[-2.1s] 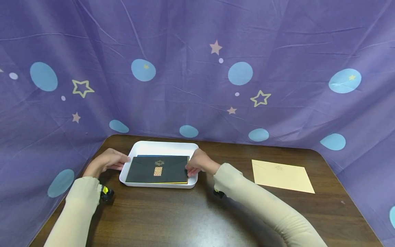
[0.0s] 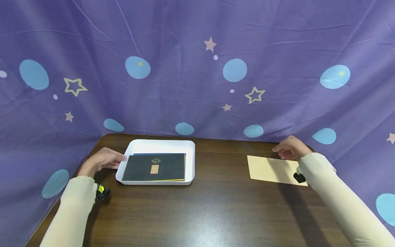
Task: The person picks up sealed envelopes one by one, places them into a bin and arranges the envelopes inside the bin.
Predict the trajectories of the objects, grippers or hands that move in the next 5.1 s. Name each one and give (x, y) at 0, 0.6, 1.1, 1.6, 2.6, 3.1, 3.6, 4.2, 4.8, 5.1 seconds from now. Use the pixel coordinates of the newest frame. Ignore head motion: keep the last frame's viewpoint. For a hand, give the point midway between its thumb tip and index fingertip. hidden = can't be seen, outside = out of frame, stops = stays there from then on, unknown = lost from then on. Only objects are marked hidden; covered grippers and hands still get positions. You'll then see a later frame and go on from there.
cream-yellow envelope: (277, 170) (277, 170) (277, 170) (276, 170) (275, 170) (275, 171) (273, 170) (267, 172) (264, 170) (262, 169)
right hand: (270, 152) (285, 160) (285, 164) (284, 167) (286, 168) (286, 170) (291, 172) (288, 172) (284, 169) (281, 168)

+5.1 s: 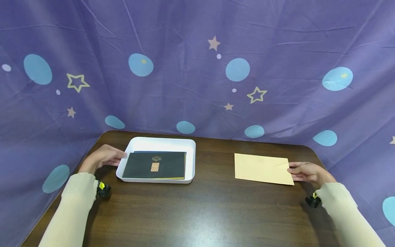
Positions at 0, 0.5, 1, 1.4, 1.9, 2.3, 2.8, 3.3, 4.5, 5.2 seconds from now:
cream-yellow envelope: (263, 169) (259, 166) (252, 160) (244, 156) (230, 156) (222, 156) (215, 157) (207, 158) (184, 159) (178, 159)
right hand: (282, 169) (278, 166) (272, 162) (264, 159) (253, 156) (244, 155) (236, 153) (226, 149) (203, 150) (198, 151)

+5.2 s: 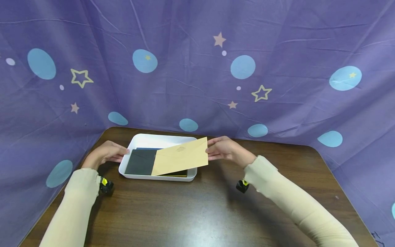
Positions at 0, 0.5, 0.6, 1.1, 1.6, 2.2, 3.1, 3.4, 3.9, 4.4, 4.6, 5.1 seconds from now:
cream-yellow envelope: (181, 157) (175, 157) (173, 157) (169, 158) (164, 159) (161, 160) (158, 160) (157, 160) (157, 161) (157, 161) (157, 162) hidden
right hand: (201, 149) (195, 150) (194, 150) (191, 151) (187, 155) (183, 157) (180, 156) (180, 155) (181, 157) stops

